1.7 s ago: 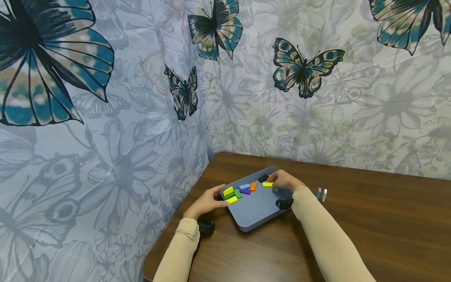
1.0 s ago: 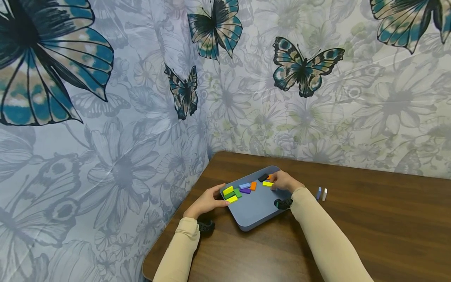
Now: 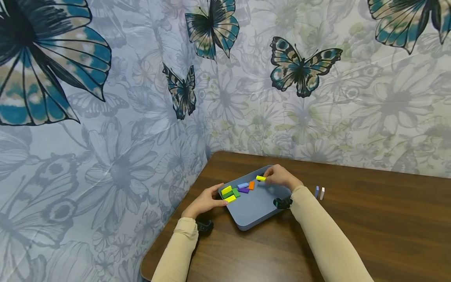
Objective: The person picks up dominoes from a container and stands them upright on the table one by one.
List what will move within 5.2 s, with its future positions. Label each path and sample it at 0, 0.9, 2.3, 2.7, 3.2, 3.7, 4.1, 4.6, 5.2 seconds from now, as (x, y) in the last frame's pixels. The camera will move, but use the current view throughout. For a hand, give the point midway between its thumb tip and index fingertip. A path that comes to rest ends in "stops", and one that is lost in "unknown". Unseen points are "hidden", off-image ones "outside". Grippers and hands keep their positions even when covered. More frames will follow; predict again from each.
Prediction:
yellow domino: (261, 179) (265, 175) (281, 181) (283, 183) (289, 183) (300, 182) (310, 181) (320, 182) (331, 187)
right hand: (266, 181) (269, 176) (287, 179) (288, 180) (293, 178) (304, 177) (314, 174) (324, 175) (334, 179)

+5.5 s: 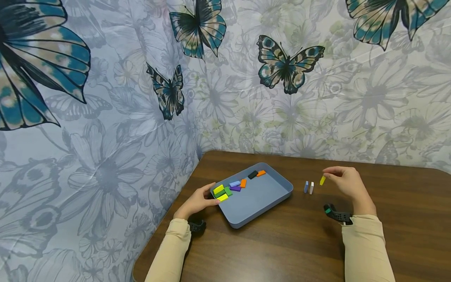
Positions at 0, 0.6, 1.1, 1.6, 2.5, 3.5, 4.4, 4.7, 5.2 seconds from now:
yellow domino: (323, 180) (321, 188) (319, 189) stops
right hand: (325, 174) (323, 182) (321, 185) (321, 186) (320, 185) (301, 172) (263, 167) (259, 168) (256, 172)

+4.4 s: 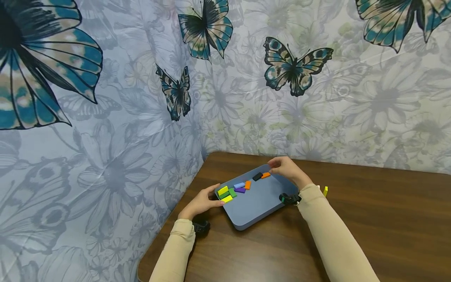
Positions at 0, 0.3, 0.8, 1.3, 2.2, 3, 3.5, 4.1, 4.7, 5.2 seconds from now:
black domino: (257, 176) (257, 176) (257, 176) (256, 178) (254, 181) (255, 172) (257, 167) (273, 166) (305, 164) (321, 170)
right hand: (269, 168) (265, 169) (262, 173) (260, 176) (258, 181) (259, 173) (261, 169) (277, 168) (311, 165) (328, 166)

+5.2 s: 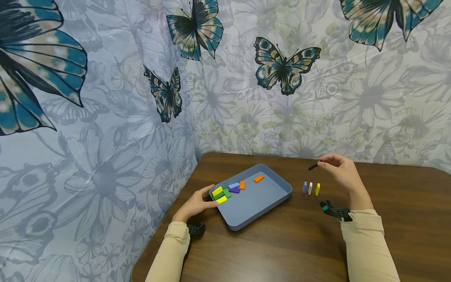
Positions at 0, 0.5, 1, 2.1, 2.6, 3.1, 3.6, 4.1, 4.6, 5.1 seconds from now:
black domino: (313, 166) (330, 173) (328, 182) (323, 191) stops
right hand: (320, 163) (332, 168) (329, 177) (324, 188) (325, 186) (322, 173) (304, 166) (282, 160) (267, 164) (257, 171)

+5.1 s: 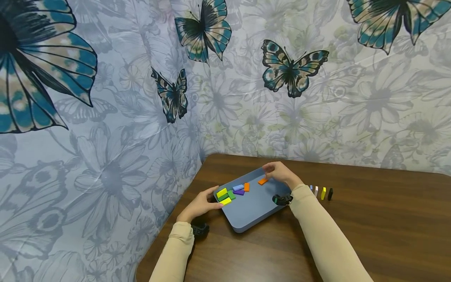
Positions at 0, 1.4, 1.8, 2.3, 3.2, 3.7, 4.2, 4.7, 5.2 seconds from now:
right hand: (264, 173) (265, 181) (264, 183) (263, 185) (263, 186) (261, 183) (261, 180) (266, 178) (272, 179)

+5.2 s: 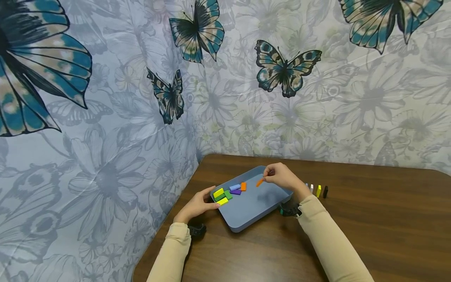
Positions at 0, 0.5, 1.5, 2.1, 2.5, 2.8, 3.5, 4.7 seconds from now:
orange domino: (260, 183) (273, 184) (312, 179) (330, 181) (336, 186) (336, 190) (332, 194) (332, 193)
right hand: (264, 180) (275, 180) (315, 173) (333, 174) (339, 179) (338, 186) (333, 191) (330, 181)

